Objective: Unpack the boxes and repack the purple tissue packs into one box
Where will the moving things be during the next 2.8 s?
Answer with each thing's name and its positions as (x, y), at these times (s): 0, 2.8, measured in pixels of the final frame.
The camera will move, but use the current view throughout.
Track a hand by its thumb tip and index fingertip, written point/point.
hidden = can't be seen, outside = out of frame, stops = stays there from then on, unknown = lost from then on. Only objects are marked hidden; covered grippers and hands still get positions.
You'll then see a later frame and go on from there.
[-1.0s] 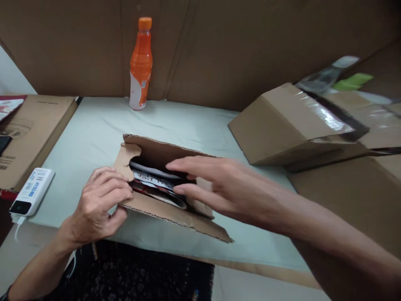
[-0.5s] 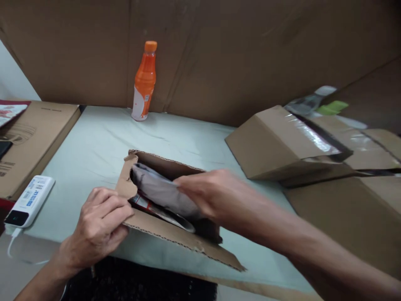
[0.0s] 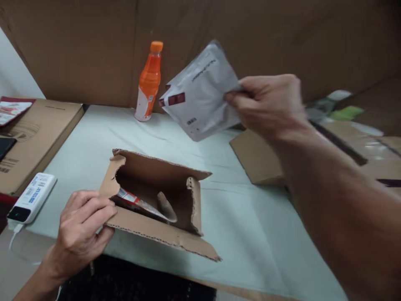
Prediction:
small cardboard box: (157, 203) (39, 82)
brown cardboard box: (257, 157) (299, 150)
white foil pouch: (202, 92) (173, 119)
left hand: (105, 210)/(117, 214) (116, 168)/(103, 140)
right hand: (235, 92)/(226, 93) (303, 137)/(303, 146)

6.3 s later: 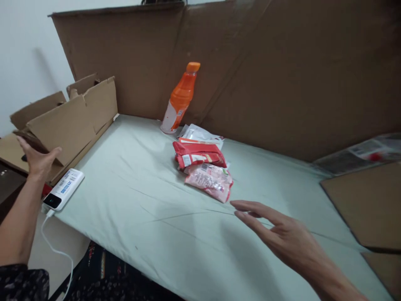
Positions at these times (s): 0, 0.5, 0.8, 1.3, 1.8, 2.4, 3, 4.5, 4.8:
brown cardboard box: hidden hidden hidden hidden outside outside (256, 276) (144, 107) (144, 107)
brown cardboard box: (370, 205) (370, 205) (370, 205) (370, 205) (370, 205) (370, 205) (370, 205) outside outside
clear and red snack bag: hidden hidden hidden (304, 282) (237, 292) (240, 300) (318, 102) (249, 135) (249, 135)
right hand: (238, 212)/(231, 208) outside/(398, 235) unknown

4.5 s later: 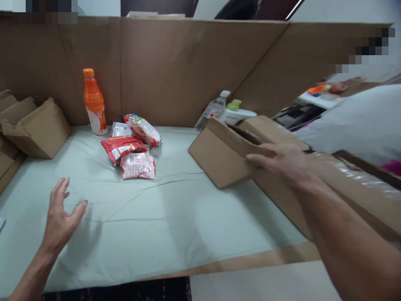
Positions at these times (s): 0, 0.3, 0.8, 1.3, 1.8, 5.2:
brown cardboard box: (224, 153) (204, 221) (196, 271) (180, 257) (148, 247) outside
cardboard box with ragged flaps: (338, 196) (338, 196) (338, 196) (338, 196) (338, 196) (305, 215)
white pouch with brown squares: hidden (200, 198) (169, 231) (159, 233) (254, 166) (168, 176)
red and yellow snack packet: hidden (201, 213) (177, 250) (168, 257) (151, 238) (169, 159)
left hand: (85, 199)/(70, 177) (142, 263)/(122, 196) (140, 293)/(123, 207) (137, 285)/(124, 213) (112, 271)/(94, 207) (87, 210)/(64, 188)
right hand: (245, 158)/(245, 162) (256, 249)/(242, 258) (209, 257)/(181, 231) (183, 238)/(181, 243) (273, 170)/(263, 162) (301, 207)/(302, 210)

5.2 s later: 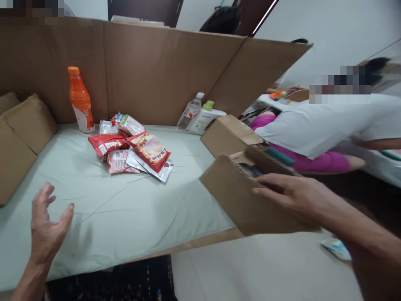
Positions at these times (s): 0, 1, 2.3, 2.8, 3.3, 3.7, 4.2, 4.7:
cardboard box with ragged flaps: (254, 192) (133, 234) (123, 225) (120, 218) (49, 158) (51, 123) stops
taped cardboard box: (229, 136) (229, 136) (229, 136) (229, 136) (229, 136) (229, 136) (230, 138) (239, 169)
white pouch with brown label: (249, 171) (127, 223) (151, 184) stops
red snack packet: hidden (125, 245) (108, 228) (133, 147) (135, 144) stops
left hand: (75, 203)/(50, 182) (98, 276)/(79, 210) (92, 254)/(71, 200) (86, 260)/(63, 201) (55, 175)/(2, 165) (69, 139)/(33, 133) (81, 171)/(72, 161) (77, 167)/(68, 158)
right hand: (251, 186)/(252, 189) (140, 225)/(141, 232) (126, 219)/(127, 229) (142, 154)/(136, 147) (147, 169)/(145, 164) (179, 179)/(175, 177) (232, 126)/(247, 128) (256, 176)/(263, 179)

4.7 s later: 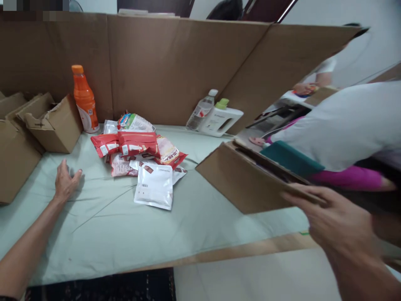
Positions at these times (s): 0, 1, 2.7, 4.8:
taped cardboard box: (257, 177) (131, 257) (133, 261) (38, 160)
purple tissue pack: hidden (162, 237) (204, 180) (204, 180)
purple tissue pack: hidden (130, 239) (120, 244) (204, 209)
left hand: (79, 167)/(71, 158) (99, 282)/(86, 206) (93, 280)/(85, 208) (45, 204)/outside
right hand: (278, 187)/(286, 191) outside/(181, 272) (195, 190)/(194, 172) (220, 237)/(250, 217)

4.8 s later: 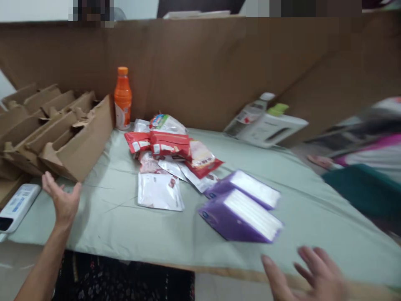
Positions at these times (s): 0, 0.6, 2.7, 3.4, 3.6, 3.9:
taped cardboard box: (80, 142) (80, 142) (80, 142) (86, 159) (108, 193) (120, 197)
purple tissue pack: (241, 217) (236, 213) (208, 209) stops
left hand: (83, 182)/(51, 169) (142, 202)/(141, 187) (109, 221)/(114, 208) (78, 206)/(58, 193) (91, 217)/(61, 190) (93, 228)/(73, 182)
right hand: (260, 249)/(304, 238) (237, 236)/(254, 225) unknown

